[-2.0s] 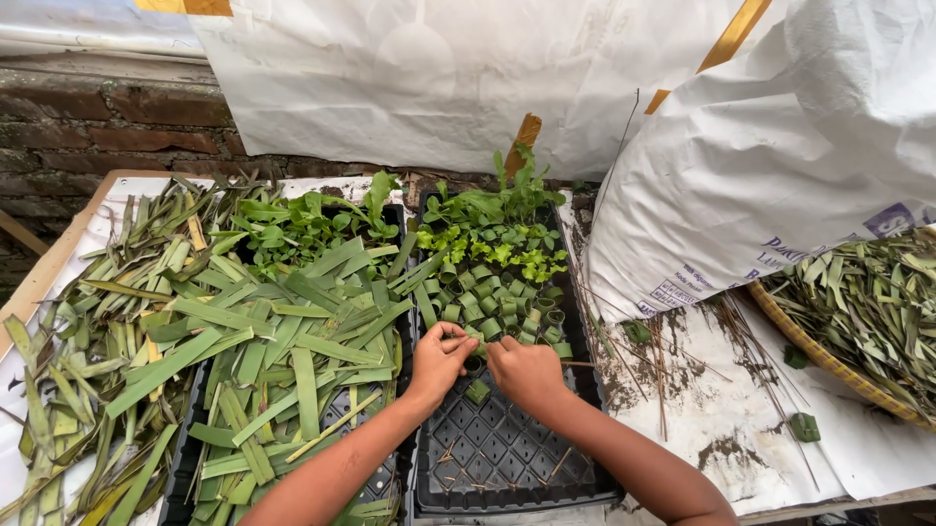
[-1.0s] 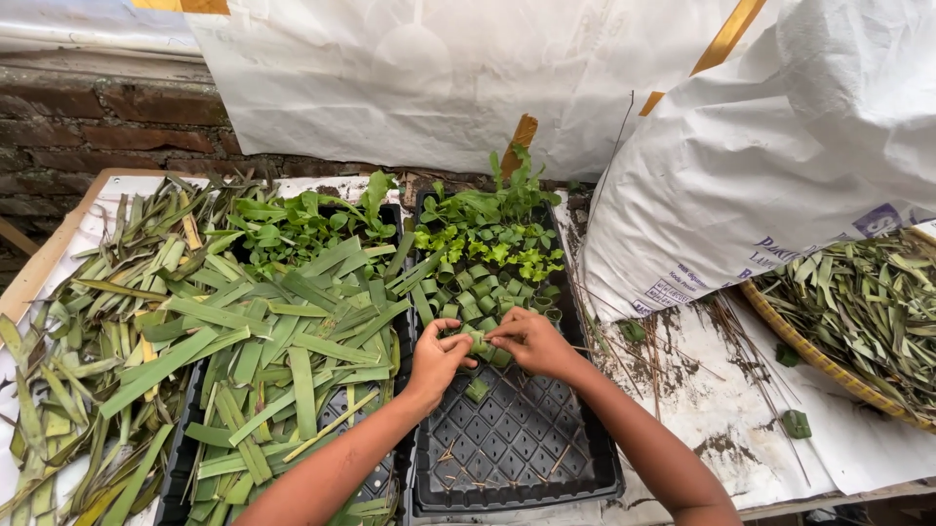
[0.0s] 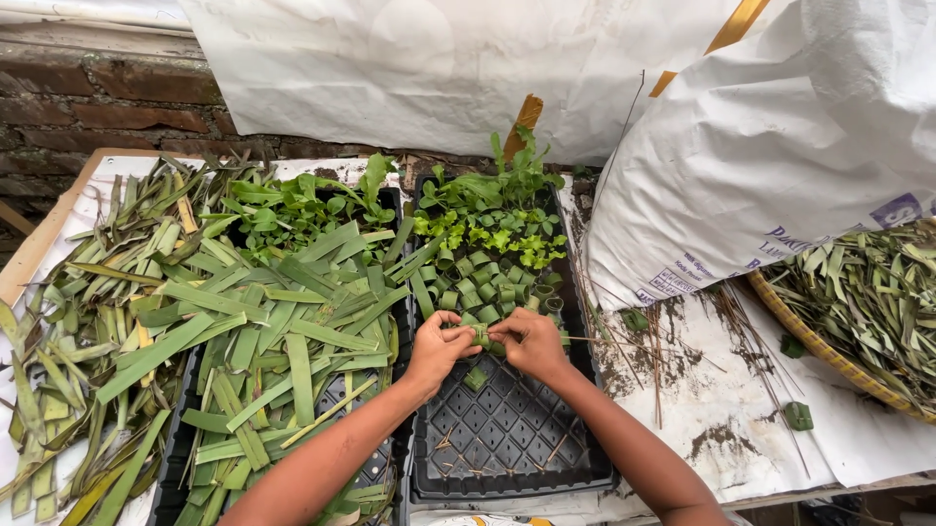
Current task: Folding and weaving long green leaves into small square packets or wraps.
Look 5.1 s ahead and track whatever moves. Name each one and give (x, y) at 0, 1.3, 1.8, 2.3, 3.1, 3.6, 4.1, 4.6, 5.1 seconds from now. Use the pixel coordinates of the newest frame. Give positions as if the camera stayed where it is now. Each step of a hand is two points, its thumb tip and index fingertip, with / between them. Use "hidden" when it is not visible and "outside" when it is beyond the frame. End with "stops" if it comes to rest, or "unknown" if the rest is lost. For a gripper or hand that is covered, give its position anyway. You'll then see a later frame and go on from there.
long thin brown stick: (565, 338) (569, 341) (568, 339) (574, 340) (579, 312) (580, 279) (580, 307) (576, 287) (589, 263)
right hand: (491, 330)/(489, 333) (495, 337)/(498, 340) (497, 333)/(500, 338) (497, 336)/(503, 336) (508, 326)/(497, 332) (491, 331)/(492, 322) (488, 334)/(498, 339) (487, 328)/(490, 330) (510, 312)/(503, 310)

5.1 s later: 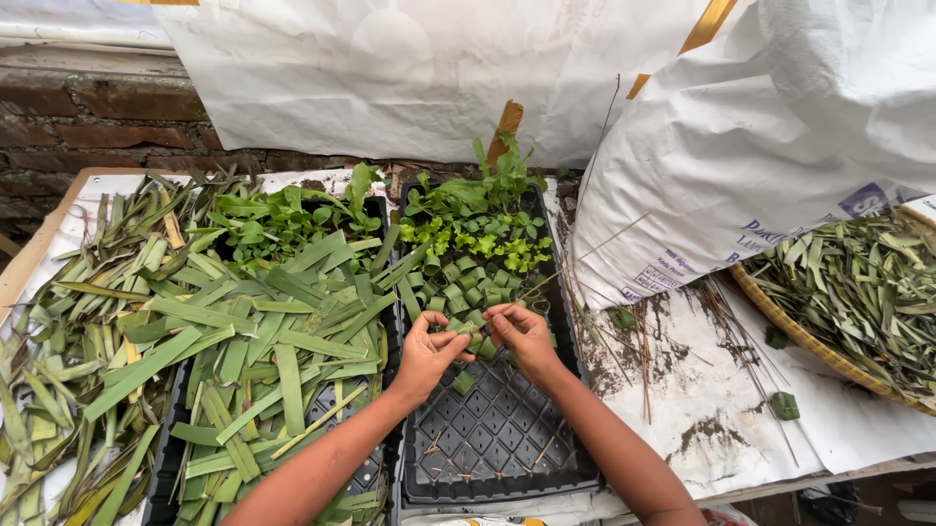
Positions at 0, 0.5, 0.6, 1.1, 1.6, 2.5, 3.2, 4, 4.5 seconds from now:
rolled green leaf ring: (462, 330) (463, 328) (462, 330) (462, 333) (466, 336) (469, 334) (470, 336) (425, 361) (425, 361)
long thin brown stick: (570, 263) (593, 277) (587, 274) (582, 274) (600, 294) (587, 301) (452, 275) (469, 245) (465, 242)
left hand: (465, 338)/(448, 326) (463, 337)/(448, 327) (464, 339)/(448, 329) (466, 341)/(446, 331) (468, 342)/(447, 333) (468, 337)/(451, 324) (472, 338)/(459, 315) (352, 348)/(341, 308) (268, 334)/(264, 275)
right hand: (496, 315)/(489, 313) (493, 319)/(490, 313) (492, 319)/(490, 312) (490, 318)/(492, 313) (489, 323)/(497, 321) (505, 313)/(500, 315) (478, 353)/(479, 325) (497, 327)/(510, 338) (497, 327)/(512, 339)

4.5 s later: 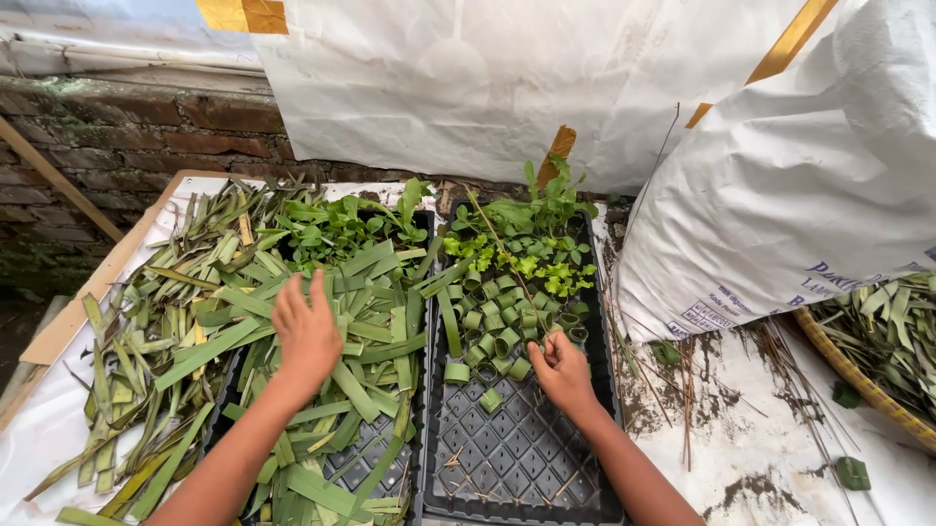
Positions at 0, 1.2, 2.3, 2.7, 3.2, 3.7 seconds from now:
long thin brown stick: (506, 260) (509, 263) (494, 296) (508, 309) (513, 288) (506, 276)
short flat green leaf strip: hidden (366, 288) (501, 337) (512, 369) (482, 325) hidden
left hand: (313, 330)/(316, 275) (378, 302)/(368, 264) (491, 312)/(506, 315) (505, 377)/(512, 332) (466, 349)/(482, 312) (337, 331)/(320, 292)
right hand: (531, 348)/(545, 361) (520, 363)/(538, 363) (515, 360)/(548, 374) (539, 344)/(569, 374) (526, 347)/(557, 370) (526, 348)/(555, 369)

